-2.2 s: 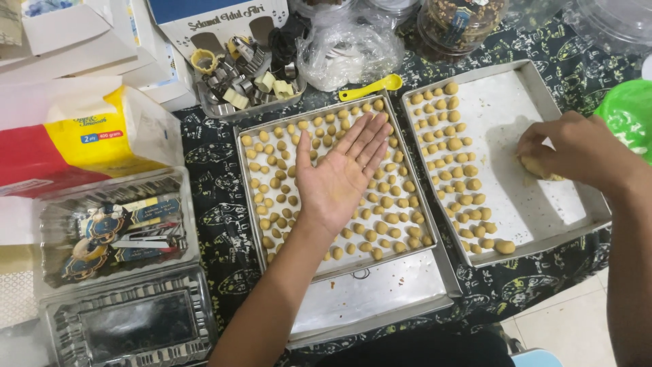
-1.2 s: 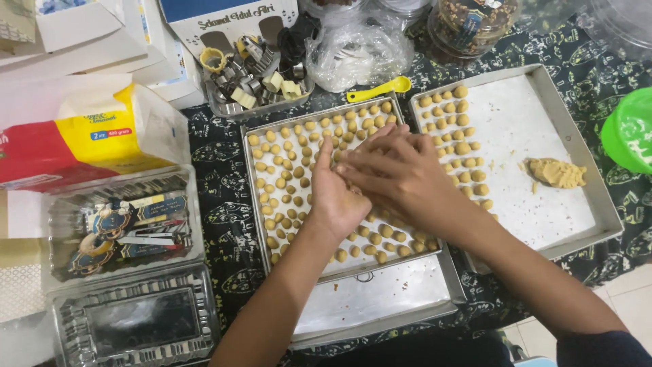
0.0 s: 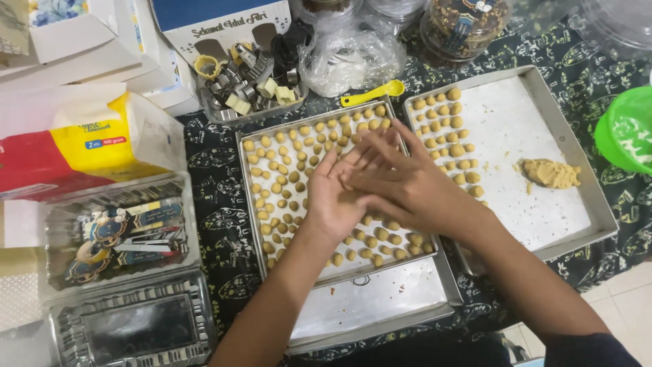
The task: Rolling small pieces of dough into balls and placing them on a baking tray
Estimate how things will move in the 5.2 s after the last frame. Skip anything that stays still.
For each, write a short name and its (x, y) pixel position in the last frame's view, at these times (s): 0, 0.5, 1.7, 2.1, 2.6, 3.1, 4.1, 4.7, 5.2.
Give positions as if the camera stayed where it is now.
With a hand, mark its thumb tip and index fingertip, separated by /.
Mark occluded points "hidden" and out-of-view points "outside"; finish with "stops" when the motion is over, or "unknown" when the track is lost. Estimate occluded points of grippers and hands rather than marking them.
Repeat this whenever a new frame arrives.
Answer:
small yellow dough ball: hidden (346, 182) (353, 167) hidden hidden hidden hidden hidden (392, 171)
left hand: (334, 144)/(378, 136) (327, 142)/(378, 127) (330, 141)/(376, 137) (335, 143)/(366, 141) (324, 142)/(364, 140) (328, 141)/(379, 130) (323, 142)/(362, 141) (334, 143)/(371, 138) (331, 142)/(380, 132)
right hand: (358, 204)/(346, 188) (361, 182)/(351, 180) (357, 195)/(350, 162) (350, 216)/(341, 167) (367, 217)/(353, 187) (353, 248)/(329, 201) (362, 214)/(350, 205) (364, 217)/(349, 199) (392, 181)/(393, 165)

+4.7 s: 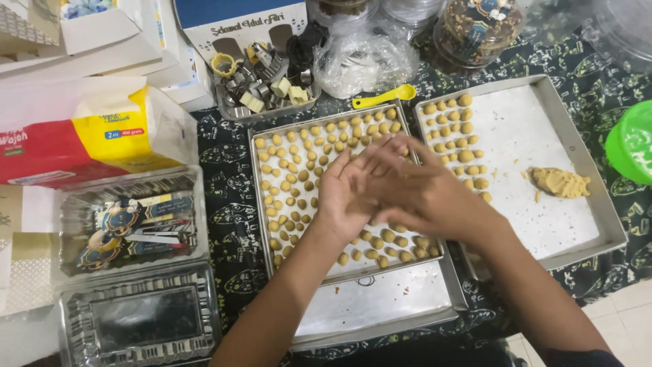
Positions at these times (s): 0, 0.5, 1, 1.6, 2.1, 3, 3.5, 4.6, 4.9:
small yellow dough ball: hidden (405, 175) (541, 182) (522, 237) (512, 176) (476, 102) stops
right hand: (376, 219)/(360, 201) (404, 185)/(405, 169) (544, 190)/(549, 180) (530, 248)/(519, 233) (525, 185)/(512, 175) (486, 102)/(480, 94) (534, 152)/(524, 141) (530, 128)/(492, 91) (525, 167)/(525, 157)

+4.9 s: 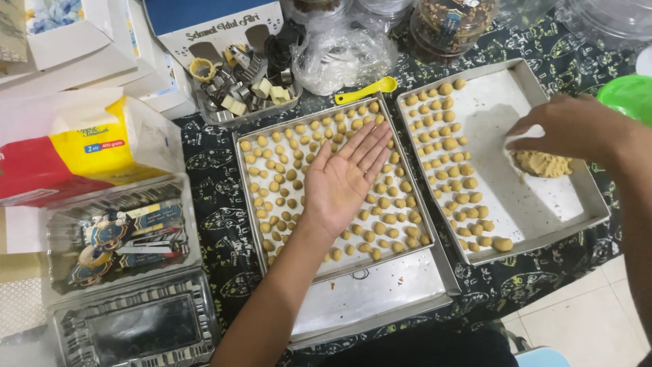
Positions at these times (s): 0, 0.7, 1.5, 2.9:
left hand: (328, 139)/(374, 125) (327, 138)/(373, 124) (329, 139)/(375, 126) (336, 146)/(370, 146)
right hand: (509, 148)/(509, 138) (518, 156)/(519, 148) (511, 129)/(510, 112) (355, 214)/(342, 160)

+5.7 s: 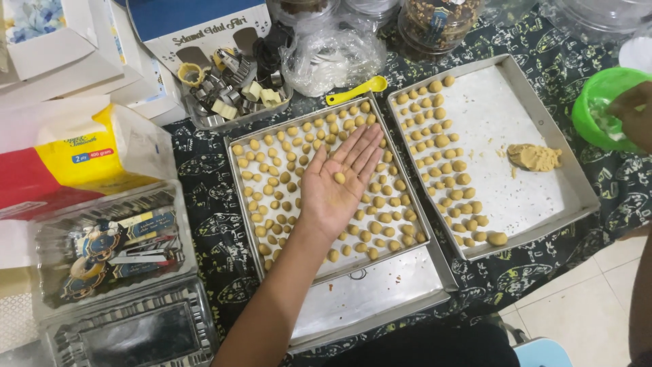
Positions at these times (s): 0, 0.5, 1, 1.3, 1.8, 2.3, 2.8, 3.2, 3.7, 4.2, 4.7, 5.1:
small yellow dough ball: (339, 177) (338, 177) (342, 180) (342, 180) (403, 135) (465, 89) (449, 100) stops
left hand: (324, 143)/(366, 129) (323, 142)/(366, 128) (326, 142)/(370, 128) (326, 142)/(371, 130) (327, 140)/(372, 134) (321, 140)/(375, 129) (319, 138)/(370, 124) (317, 140)/(369, 127) (314, 141)/(369, 127) (313, 141)/(367, 128) (311, 141)/(365, 126) (308, 144)/(365, 127)

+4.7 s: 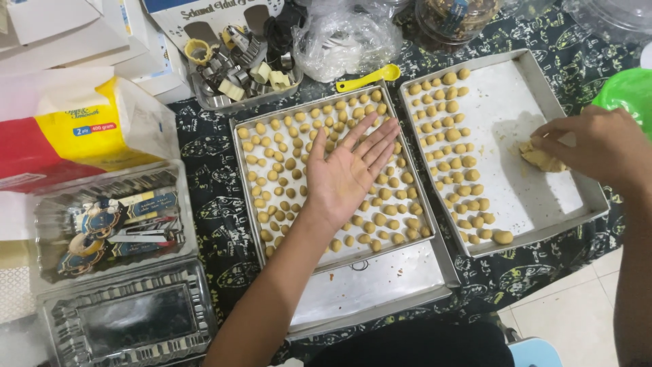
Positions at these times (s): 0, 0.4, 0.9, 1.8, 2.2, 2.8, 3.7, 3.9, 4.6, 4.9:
small piece of yellow dough: hidden (519, 128) (365, 172) (356, 169) (356, 169) (357, 169) (355, 169) (357, 170) hidden hidden
left hand: (321, 126)/(376, 114) (317, 129)/(376, 115) (331, 127)/(388, 123) (336, 128)/(391, 126) (335, 128)/(391, 126) (335, 127)/(392, 126) (340, 131)/(388, 126) (341, 130)/(390, 125) (347, 138)/(361, 146) (346, 137)/(376, 133)
right hand: (541, 142)/(542, 136) (521, 135)/(519, 127) (381, 176)/(373, 164) (536, 131)/(543, 125) (526, 148)/(537, 144) (535, 111)/(541, 111) (379, 178)/(360, 165) (386, 180)/(372, 162) (357, 222)/(339, 184) (356, 218)/(339, 165)

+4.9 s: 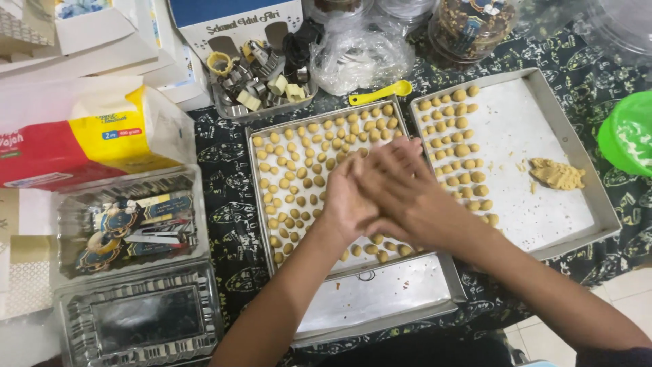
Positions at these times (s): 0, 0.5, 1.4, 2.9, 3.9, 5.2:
left hand: (360, 152)/(390, 149) (358, 149)/(394, 142) (358, 149)/(395, 145) (371, 151)/(399, 151) (368, 148)/(410, 146) (364, 147)/(409, 143)
right hand: (368, 233)/(353, 180) (383, 218)/(368, 190) (386, 214)/(372, 189) (391, 194)/(385, 182) (388, 213)/(370, 175) (389, 229)/(363, 194)

